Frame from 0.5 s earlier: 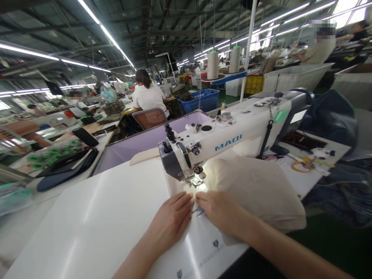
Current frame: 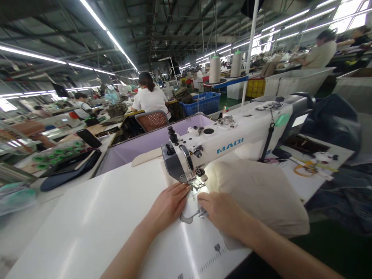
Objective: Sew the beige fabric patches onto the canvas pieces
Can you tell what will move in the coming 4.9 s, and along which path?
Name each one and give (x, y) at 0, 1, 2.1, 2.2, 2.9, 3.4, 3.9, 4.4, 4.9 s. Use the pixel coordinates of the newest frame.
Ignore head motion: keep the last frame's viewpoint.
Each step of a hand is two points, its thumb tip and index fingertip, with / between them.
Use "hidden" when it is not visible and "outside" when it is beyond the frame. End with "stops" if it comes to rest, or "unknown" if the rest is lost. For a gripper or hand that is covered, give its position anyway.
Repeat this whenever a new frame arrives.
beige fabric piece: (173, 188) (169, 221) (158, 199) (157, 200) (171, 214) (166, 227) (168, 221) stops
metal thread snips: (203, 214) (206, 222) (200, 215) (201, 222) (214, 211) (205, 223) (204, 220) stops
left hand: (187, 198)/(194, 190) (199, 229)/(204, 210) (189, 198)/(193, 189) (189, 199)/(192, 189) (196, 240)/(193, 213) (189, 216)/(193, 201) (193, 215)/(197, 197) stops
right hand: (205, 207)/(202, 210) (209, 216)/(204, 217) (204, 210)/(202, 212) (204, 215)/(201, 216) (218, 213)/(210, 210) (210, 218)/(201, 218) (207, 215)/(203, 215) stops

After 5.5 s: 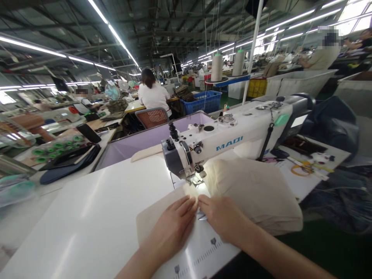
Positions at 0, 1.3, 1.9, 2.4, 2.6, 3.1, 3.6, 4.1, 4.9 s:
beige fabric piece: (166, 214) (159, 195) (157, 195) (176, 222) (180, 214) (186, 218) (165, 212) (166, 209) (167, 209)
metal thread snips: (203, 217) (199, 214) (200, 214) (209, 197) (211, 197) (206, 222) (201, 209) (200, 210) (205, 217)
left hand: (194, 218)/(203, 205) (187, 194)/(192, 185) (187, 193)/(192, 185) (167, 197)/(169, 197) (160, 209)/(156, 213) (174, 214)/(178, 210) (194, 201)/(195, 189) (194, 201)/(194, 187) (196, 220)/(205, 205)
right hand: (208, 211)/(203, 213) (203, 209)/(201, 212) (203, 208)/(200, 210) (209, 198)/(198, 193) (210, 196)/(201, 196) (210, 219)/(205, 224) (204, 205)/(202, 208) (204, 204)/(201, 209) (209, 211)/(203, 212)

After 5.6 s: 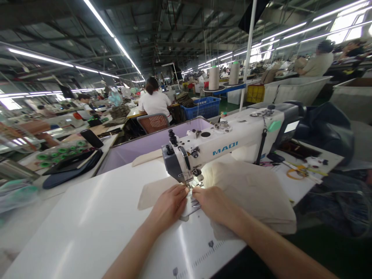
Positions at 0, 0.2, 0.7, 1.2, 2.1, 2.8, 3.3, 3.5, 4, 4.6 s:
beige fabric piece: (163, 193) (162, 192) (162, 191) (196, 239) (192, 224) (185, 203) (167, 176) (159, 166) (157, 173) (157, 173)
beige fabric piece: hidden hidden hidden hidden hidden (247, 195) (246, 193) (246, 194) (215, 219) (184, 234)
metal thread snips: (196, 204) (199, 212) (199, 215) (201, 221) (197, 208) (220, 204) (236, 218) (234, 216) outside (214, 269)
left hand: (187, 199)/(192, 195) (186, 198)/(191, 192) (186, 198)/(191, 190) (192, 214)/(198, 204) (189, 204)/(193, 196) (199, 230)/(200, 212) (165, 184)/(169, 179) (157, 180)/(158, 171) (194, 252)/(211, 237) outside/(176, 247)
right hand: (200, 198)/(197, 203) (202, 205)/(199, 209) (204, 211)/(200, 213) (206, 215)/(200, 216) (200, 202)/(200, 207) (222, 206)/(218, 206) (235, 216)/(230, 219) (240, 216)/(229, 217) outside/(210, 269) (212, 272)/(209, 270)

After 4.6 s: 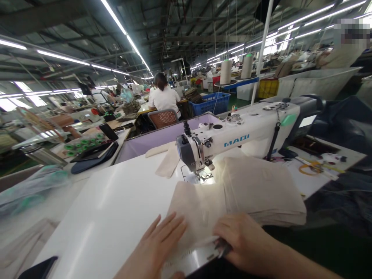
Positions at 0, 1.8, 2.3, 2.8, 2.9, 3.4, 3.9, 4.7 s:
beige fabric piece: (195, 215) (182, 217) (183, 216) (185, 216) (183, 217) (183, 221) (183, 221) (189, 188)
metal thread snips: (221, 246) (212, 212) (212, 211) (212, 211) (211, 211) (214, 212) (214, 213) (207, 207)
right hand: (220, 249)/(217, 247) (204, 212)/(199, 212) (205, 211)/(200, 211) (205, 211)/(202, 214) (205, 211)/(201, 213) (206, 210)/(204, 217) (205, 210)/(203, 216) (210, 205)/(205, 204)

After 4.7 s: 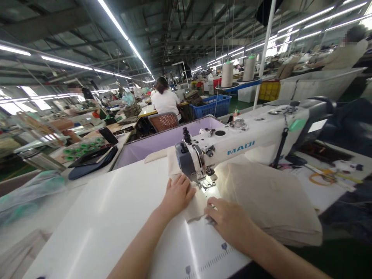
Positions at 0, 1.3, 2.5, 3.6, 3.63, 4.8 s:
beige fabric piece: (189, 198) (190, 193) (184, 184) (183, 184) (183, 184) (179, 215)
metal thread snips: (210, 219) (209, 211) (211, 214) (210, 214) (210, 214) (214, 217)
left hand: (194, 188)/(193, 184) (193, 181)/(192, 181) (198, 196)/(202, 189) (197, 195)/(201, 187) (197, 196)/(201, 187) (208, 224)/(214, 210)
right hand: (212, 217)/(207, 217) (211, 207)/(210, 209) (215, 210)/(210, 209) (213, 210)/(210, 211) (213, 210)/(210, 211) (218, 214)/(213, 213)

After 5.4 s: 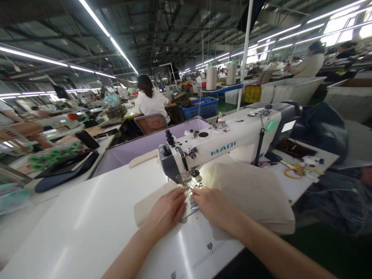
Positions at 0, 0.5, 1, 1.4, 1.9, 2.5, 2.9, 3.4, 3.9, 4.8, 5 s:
beige fabric piece: (157, 203) (156, 199) (155, 198) (153, 200) (182, 217) (181, 216) (180, 218) (166, 227) (162, 218) stops
metal thread snips: (195, 205) (198, 213) (198, 214) (198, 209) (207, 202) (204, 200) (202, 204) (202, 220) (197, 215) (199, 217) (201, 222)
left hand: (187, 203)/(191, 198) (185, 200)/(190, 192) (184, 200)/(188, 191) (176, 194)/(186, 193) (160, 213)/(157, 219) (160, 214)/(157, 219) (159, 214)/(156, 220) (194, 215)/(200, 201) (190, 207)/(193, 194) (191, 214)/(195, 199) (193, 226)/(202, 209)
right hand: (197, 201)/(196, 205) (201, 210)/(198, 211) (200, 210)/(197, 211) (201, 205)/(196, 208) (212, 204)/(198, 202) (199, 205)/(195, 191) (201, 208)/(195, 195) (208, 217)/(199, 216) (203, 212)/(197, 214) (204, 215)/(198, 215) (207, 216)/(200, 218)

